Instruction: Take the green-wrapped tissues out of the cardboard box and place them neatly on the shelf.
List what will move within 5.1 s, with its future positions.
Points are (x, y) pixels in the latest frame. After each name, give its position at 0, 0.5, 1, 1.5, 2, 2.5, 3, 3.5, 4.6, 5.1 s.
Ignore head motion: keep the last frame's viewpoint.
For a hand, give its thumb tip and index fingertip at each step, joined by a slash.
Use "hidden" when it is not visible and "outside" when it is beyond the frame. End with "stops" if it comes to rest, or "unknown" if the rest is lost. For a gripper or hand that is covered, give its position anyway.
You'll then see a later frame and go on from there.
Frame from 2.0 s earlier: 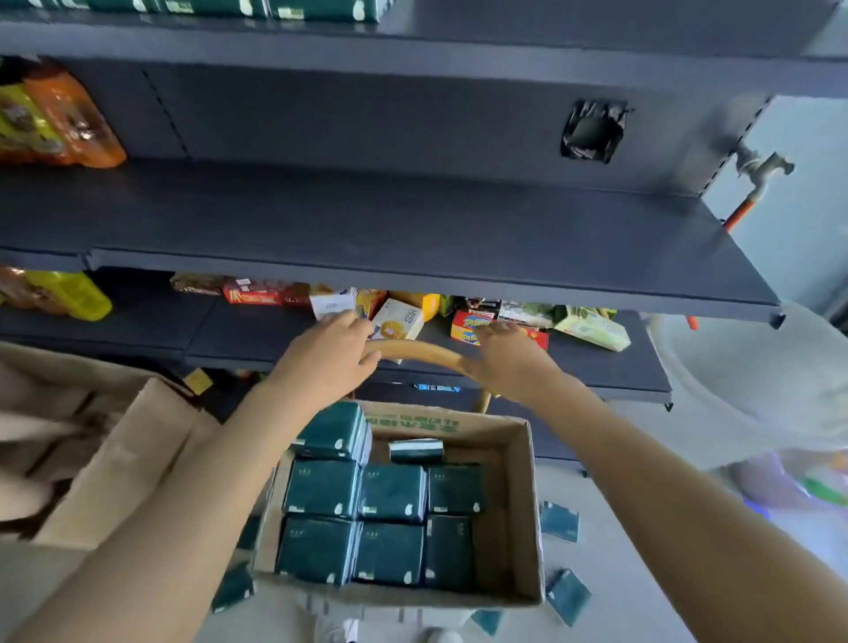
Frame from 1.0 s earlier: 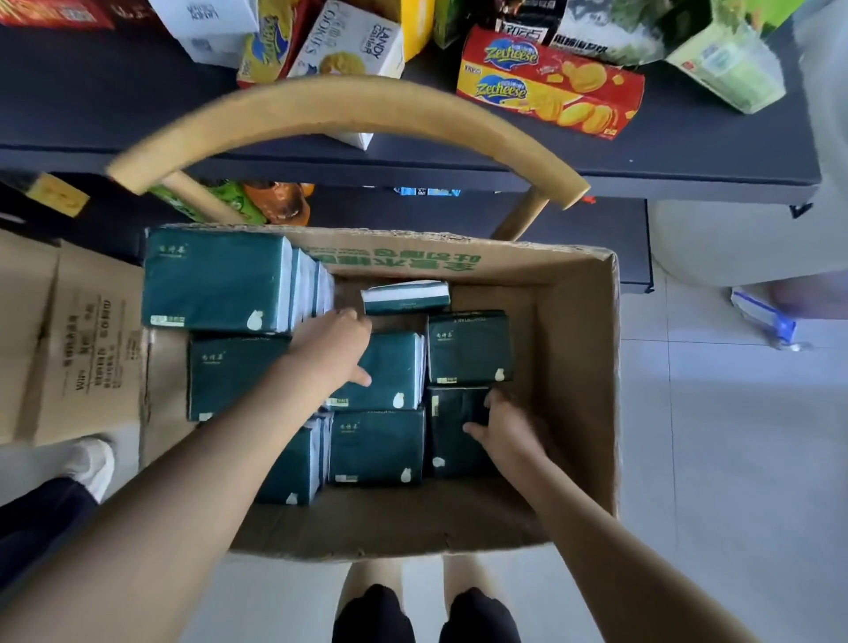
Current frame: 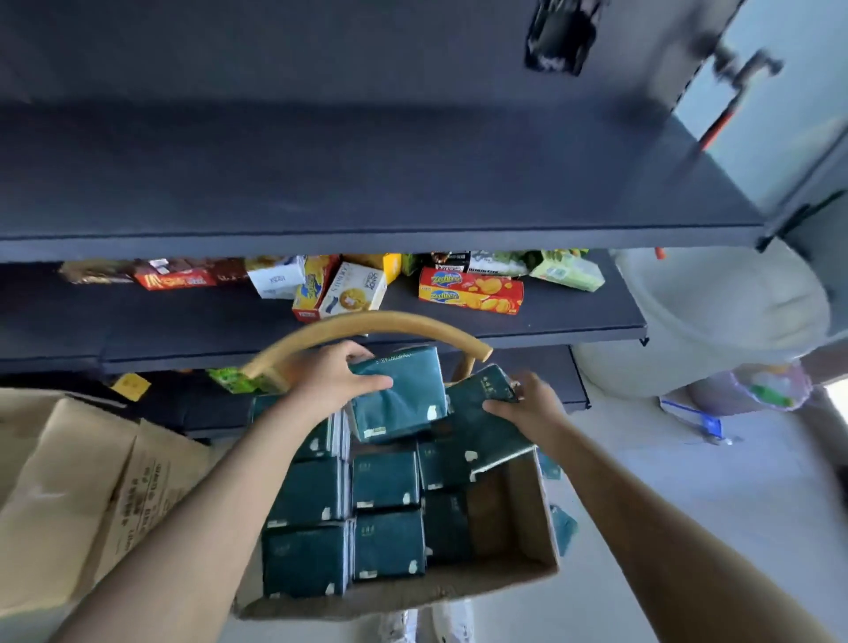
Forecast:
green tissue pack: (488, 418) (599, 121) hidden outside outside outside outside stops
green tissue pack: (398, 392) (335, 104) outside outside outside outside outside outside outside outside
left hand: (393, 380)/(375, 356) (314, 57)/(292, 33) outside outside outside outside outside outside outside outside
right hand: (482, 405)/(497, 391) (566, 104)/(574, 88) outside outside outside outside outside outside outside outside

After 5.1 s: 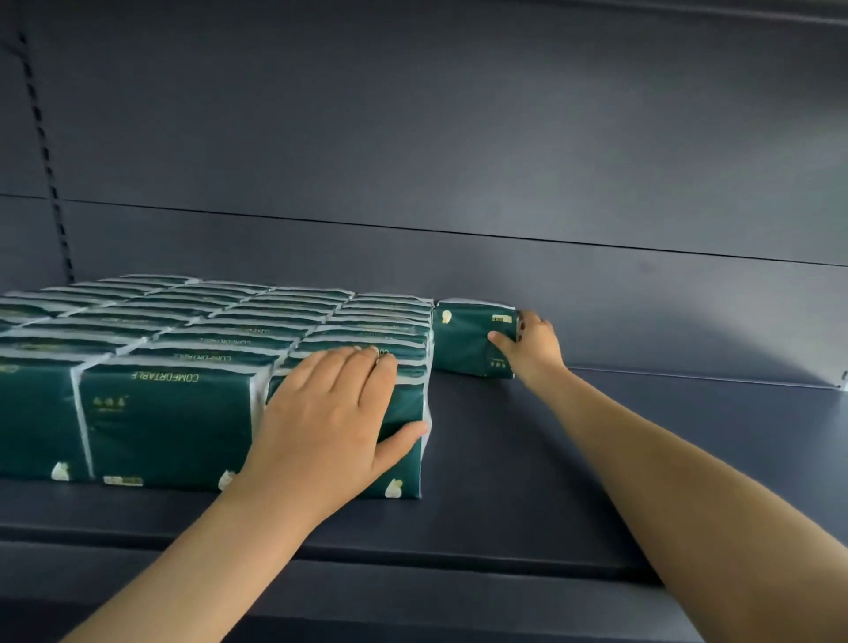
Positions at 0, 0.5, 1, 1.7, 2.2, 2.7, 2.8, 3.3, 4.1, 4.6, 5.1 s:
green tissue pack: (476, 339) (477, 338) (489, 349) (499, 341) (486, 354) (480, 329) (472, 329) (472, 341) stops
left hand: (415, 405)/(366, 363) (415, 407)/(365, 365) (417, 408)/(367, 365) (416, 407)/(368, 368) (421, 399)/(372, 368) (420, 400)/(370, 366) (422, 400)/(371, 365) (414, 406)/(371, 367) (430, 400)/(383, 347) outside unknown
right hand: (493, 330)/(512, 319) (500, 325)/(521, 313) (508, 352)/(525, 329) (527, 316)/(550, 307) (462, 337)/(467, 306) (475, 318)/(471, 292) (465, 315)/(462, 287) (460, 332)/(462, 301) (543, 362)/(557, 320) outside unknown

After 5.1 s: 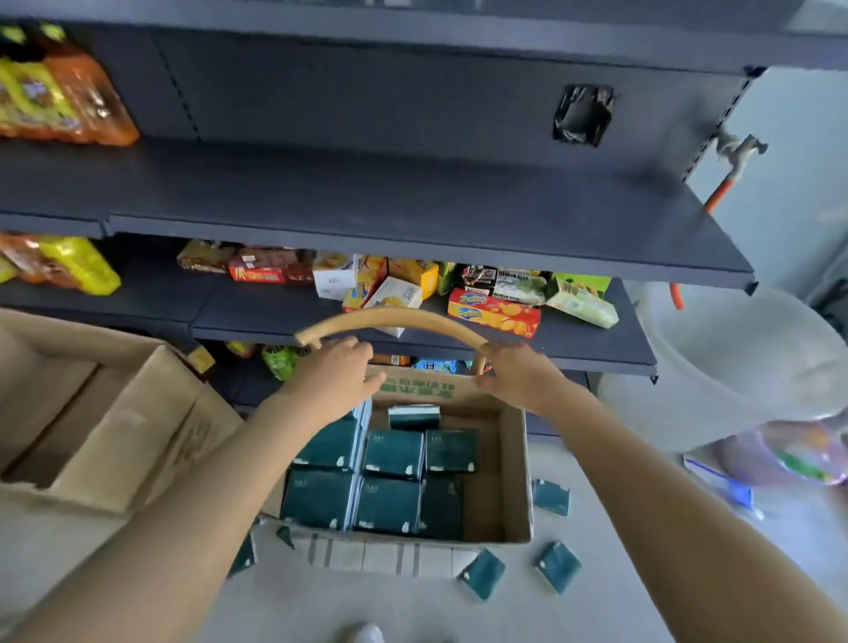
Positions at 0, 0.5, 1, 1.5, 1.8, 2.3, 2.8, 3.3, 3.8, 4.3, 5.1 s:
green tissue pack: (450, 451) (450, 451) (452, 448) (452, 450) (460, 443) (464, 365) (437, 106) outside outside outside outside
green tissue pack: (394, 452) (394, 452) (398, 460) (410, 451) (415, 437) (380, 358) (241, 115) outside outside outside outside
left hand: (386, 363)/(371, 349) (387, 448)/(380, 438) (398, 466)/(387, 432) (406, 446)/(400, 421) (410, 432)/(400, 420) (373, 342)/(368, 333) (237, 93)/(234, 78) outside outside outside outside
right hand: (473, 374)/(481, 352) (457, 475)/(470, 464) (463, 458)/(479, 451) (452, 456)/(471, 459) (457, 444)/(470, 444) (469, 368)/(484, 368) (450, 108)/(473, 116) outside outside outside outside

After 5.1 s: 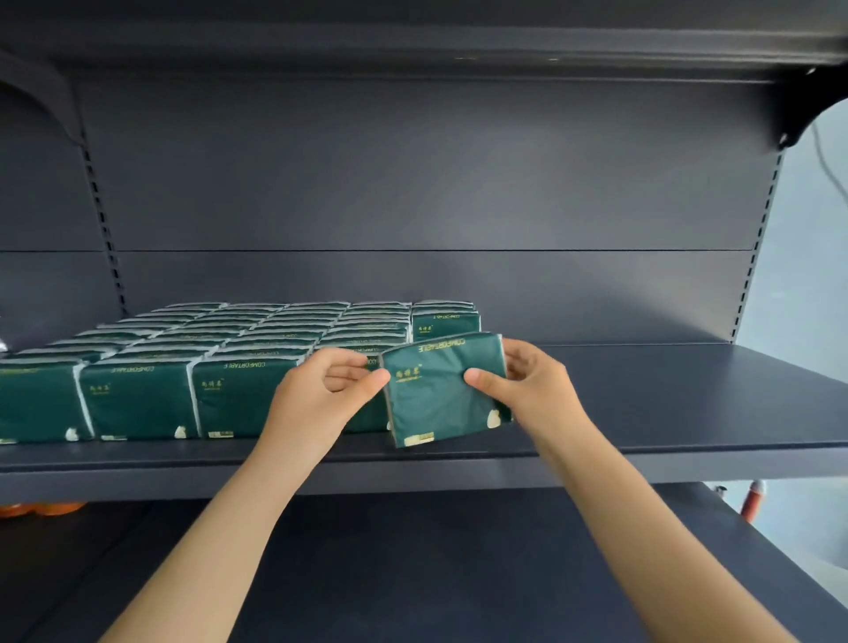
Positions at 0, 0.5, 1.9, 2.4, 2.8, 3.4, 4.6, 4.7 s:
green tissue pack: (447, 387) (459, 346) (442, 342) stops
left hand: (386, 371)/(374, 358) (405, 362)/(371, 361) (397, 596)/(382, 540) outside outside outside outside outside
right hand: (464, 377)/(477, 347) (472, 336)/(492, 324) (549, 606)/(568, 544) outside outside outside outside outside

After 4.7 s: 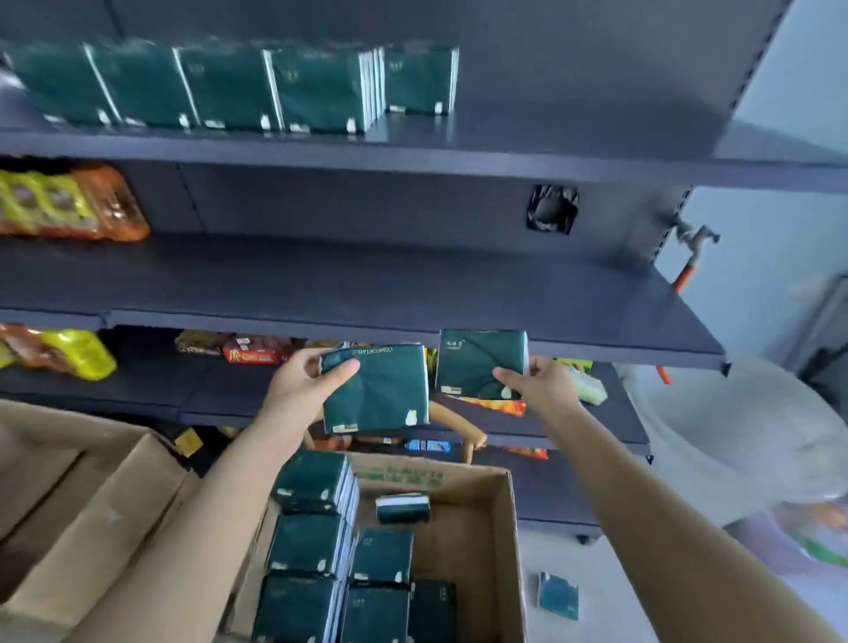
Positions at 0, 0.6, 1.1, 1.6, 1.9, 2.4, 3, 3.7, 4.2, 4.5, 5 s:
green tissue pack: (482, 363) (451, 78) (418, 78) (415, 82) (382, 17) (382, 17) hidden hidden hidden hidden hidden
green tissue pack: (375, 388) (317, 117) (324, 92) (337, 104) (352, 95) (410, 76) (416, 90) stops
left hand: (357, 362)/(342, 353) (302, 85)/(281, 66) (311, 67)/(299, 48) (320, 78)/(307, 64) (331, 70)/(317, 59) (336, 52)/(331, 44) (357, 106)/(336, 87) (340, 90)/(325, 64) (328, 351)/(320, 330) (311, 445)/(303, 429) (310, 470)/(309, 441)
right hand: (494, 367)/(510, 381) (468, 94)/(484, 92) (431, 88)/(446, 79) (436, 84)/(453, 96) (406, 48)/(416, 57) (427, 71)/(440, 64) (423, 85)/(443, 74) (434, 101)/(468, 85) (416, 368)/(431, 345) (406, 461)/(420, 440) (379, 529)/(395, 524)

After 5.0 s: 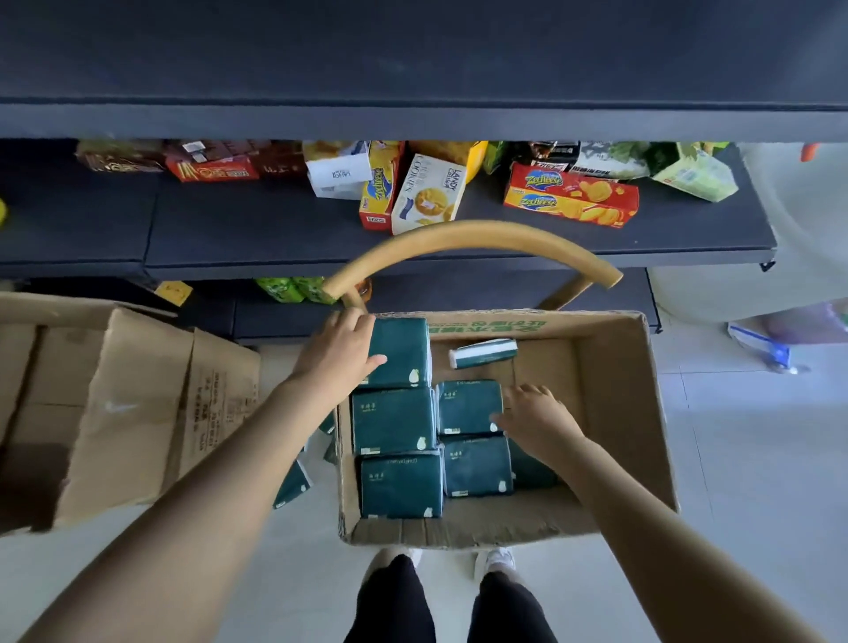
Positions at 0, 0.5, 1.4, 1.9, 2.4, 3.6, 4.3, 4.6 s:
green tissue pack: (391, 353) (391, 373) (300, 388) (375, 125) hidden hidden hidden hidden
green tissue pack: hidden (393, 333) (399, 368) (696, 110) hidden hidden hidden hidden
left hand: (386, 352)/(368, 309) (388, 378)/(369, 341) (283, 389)/(275, 365) (320, 78)/(293, 22) unknown
right hand: (493, 411)/(503, 396) (470, 390)/(486, 371) (414, 367)/(434, 375) (732, 104)/(750, 96) unknown

